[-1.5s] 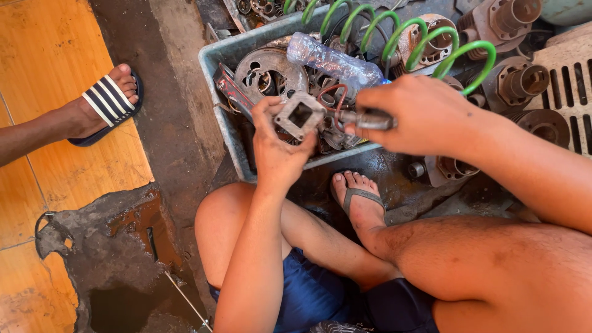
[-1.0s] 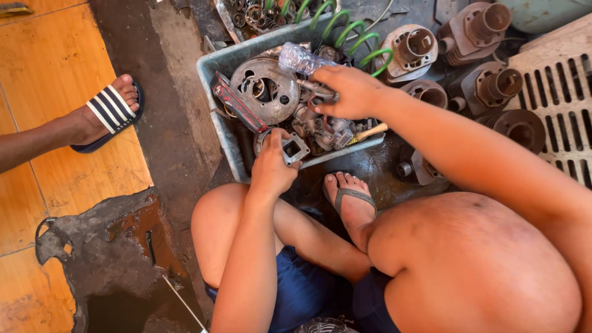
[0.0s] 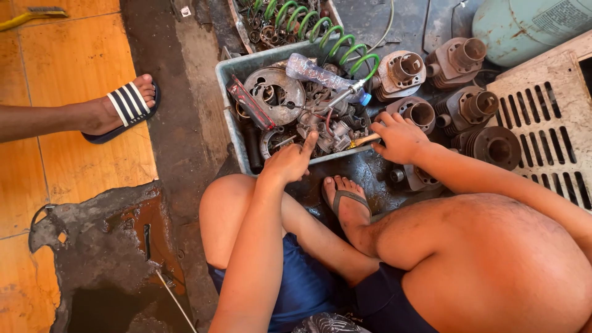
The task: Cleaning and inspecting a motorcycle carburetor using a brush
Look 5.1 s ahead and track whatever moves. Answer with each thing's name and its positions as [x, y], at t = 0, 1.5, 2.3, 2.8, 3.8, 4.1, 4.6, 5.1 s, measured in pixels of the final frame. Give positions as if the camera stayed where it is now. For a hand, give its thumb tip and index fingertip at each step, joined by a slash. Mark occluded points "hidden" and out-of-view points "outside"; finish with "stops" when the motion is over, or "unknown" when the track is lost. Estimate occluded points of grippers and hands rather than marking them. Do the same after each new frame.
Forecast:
paintbrush with black-tipped wooden handle: [364, 140] [383, 107] [429, 39] [377, 78] [353, 115] [340, 139] [342, 141] [345, 122]
carburetor with red tube: [326, 132] [333, 132] [321, 154] [324, 147] [324, 145] [330, 155] [329, 152] [326, 150]
left hand: [309, 137]/[309, 155] [338, 131]/[332, 128] [300, 121]/[314, 130] [293, 120]/[301, 114] [296, 114]/[310, 121] [298, 118]/[305, 125] [300, 128]/[308, 133] [300, 131]/[305, 129]
right hand: [373, 146]/[375, 131] [402, 100]/[399, 101] [437, 35]/[433, 34] [375, 89]/[369, 84] [346, 134]/[349, 130] [338, 145]/[342, 142] [345, 141]/[346, 141] [345, 123]/[344, 126]

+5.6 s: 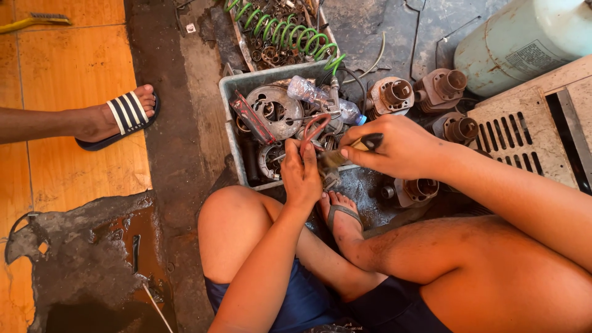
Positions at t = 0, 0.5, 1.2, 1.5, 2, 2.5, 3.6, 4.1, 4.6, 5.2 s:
paintbrush with black-tipped wooden handle: [350, 150] [358, 144] [360, 123] [356, 123] [359, 121] [355, 123] [360, 109] [362, 140] [362, 141] [354, 144]
carburetor with red tube: [327, 168] [331, 167] [338, 155] [339, 155] [337, 152] [339, 155] [323, 160] [320, 163] [320, 160] [320, 166]
left hand: [302, 144]/[306, 149] [311, 147]/[313, 153] [314, 145]/[320, 128] [332, 145]/[317, 125] [330, 140]/[321, 130] [332, 142]/[315, 111] [304, 139]/[326, 135] [298, 140]/[324, 139] [298, 139]/[321, 137] [294, 146]/[327, 143]
right hand: [345, 146]/[343, 149] [352, 144]/[352, 146] [341, 171]/[350, 136] [341, 169]/[345, 141] [341, 165]/[346, 142] [336, 163]/[347, 141] [347, 115]/[335, 106] [353, 133]/[349, 143] [350, 136]/[352, 145] [351, 129]/[345, 145]

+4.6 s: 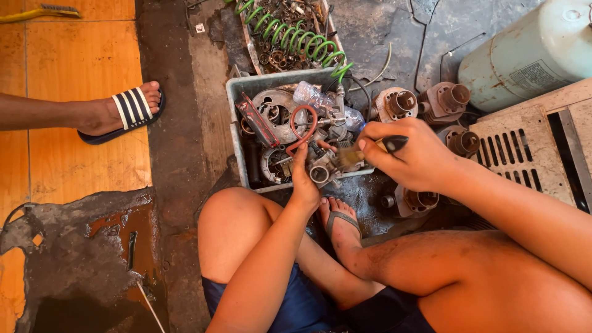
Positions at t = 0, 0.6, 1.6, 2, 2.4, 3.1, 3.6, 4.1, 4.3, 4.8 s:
carburetor with red tube: [325, 166] [325, 173] [325, 168] [323, 166] [324, 169] [325, 171] [307, 158] [313, 163] [313, 159] [320, 162]
left hand: [303, 144]/[326, 144] [300, 151]/[333, 150] [302, 147]/[328, 139] [296, 148]/[329, 134] [303, 152]/[332, 139] [306, 150]/[333, 145] [282, 146]/[311, 130] [286, 149]/[314, 134] [287, 148]/[314, 133] [292, 149]/[322, 134]
right hand: [359, 144]/[361, 154] [361, 138]/[354, 153] [366, 138]/[360, 149] [368, 139]/[370, 150] [369, 137]/[370, 149] [367, 146]/[371, 156] [357, 142]/[358, 146] [354, 150]/[356, 156] [361, 146]/[357, 153] [365, 147]/[363, 153]

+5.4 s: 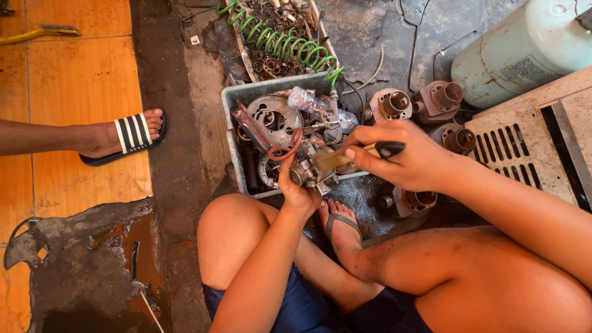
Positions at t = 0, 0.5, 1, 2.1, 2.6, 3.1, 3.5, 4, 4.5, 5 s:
paintbrush with black-tipped wooden handle: [357, 154] [359, 147] [355, 137] [360, 160] [357, 155] [356, 140] [361, 135] [361, 144] [355, 154] [354, 144]
carburetor with red tube: [312, 168] [315, 174] [316, 170] [315, 169] [313, 167] [317, 154] stops
left hand: [287, 153]/[316, 139] [289, 150]/[324, 142] [288, 150]/[324, 142] [290, 153]/[325, 143] [288, 151]/[316, 138] [298, 148]/[307, 138] [307, 143]/[305, 141] [309, 141]/[305, 145] [305, 140]/[305, 141] [311, 144]/[305, 145]
right hand: [349, 151]/[346, 157] [350, 139]/[345, 150] [347, 139]/[346, 149] [352, 151]/[354, 162] [352, 146]/[353, 153] [347, 137]/[345, 137] [351, 131]/[350, 131] [354, 140]/[350, 144] [347, 150]/[341, 152] [347, 143]/[344, 149]

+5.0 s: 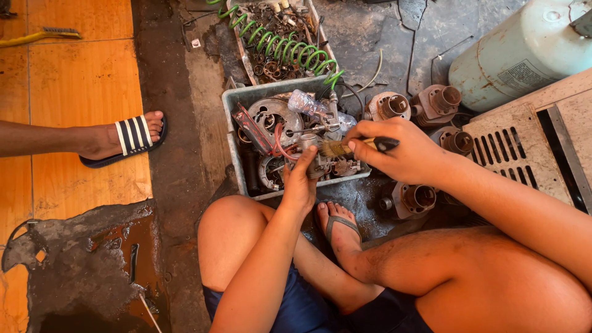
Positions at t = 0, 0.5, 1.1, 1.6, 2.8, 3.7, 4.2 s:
paintbrush with black-tipped wooden handle: [357, 146] [367, 147] [367, 141] [365, 144] [362, 128] [355, 137] [357, 136]
carburetor with red tube: [320, 157] [327, 157] [328, 157] [327, 156] [328, 158] [331, 158] [333, 159]
left hand: [314, 146]/[307, 147] [330, 148]/[309, 141] [329, 142]/[318, 141] [313, 140]/[317, 143] [310, 145]/[314, 145] [308, 145]/[317, 140] [302, 149]/[331, 150]
right hand: [350, 145]/[347, 150] [358, 142]/[357, 145] [360, 138]/[356, 142] [360, 138]/[357, 143] [355, 132]/[347, 129] [347, 150]/[346, 141] [343, 153]/[349, 140]

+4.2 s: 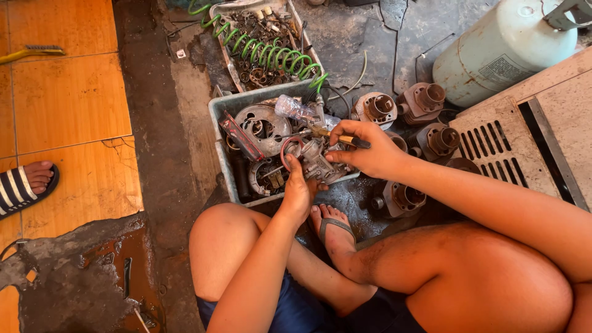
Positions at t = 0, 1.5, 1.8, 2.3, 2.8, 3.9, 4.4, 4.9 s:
paintbrush with black-tipped wooden handle: [339, 138] [339, 131] [335, 136] [330, 141] [327, 141] [324, 135] [343, 119] [334, 140]
carburetor with red tube: [318, 161] [317, 156] [316, 160] [309, 162] [309, 163] [315, 164] [305, 155] [309, 160]
left hand: [287, 153]/[317, 152] [279, 154]/[312, 142] [302, 157]/[307, 148] [297, 158]/[300, 147] [291, 153]/[306, 145] [303, 168]/[313, 153] [273, 150]/[287, 144] [289, 144]/[298, 150]
right hand: [327, 155]/[332, 142] [328, 138]/[330, 131] [324, 146]/[324, 138] [319, 158]/[321, 145] [316, 160]/[320, 148] [313, 153]/[317, 145] [339, 114]/[330, 114] [329, 139]/[325, 137]

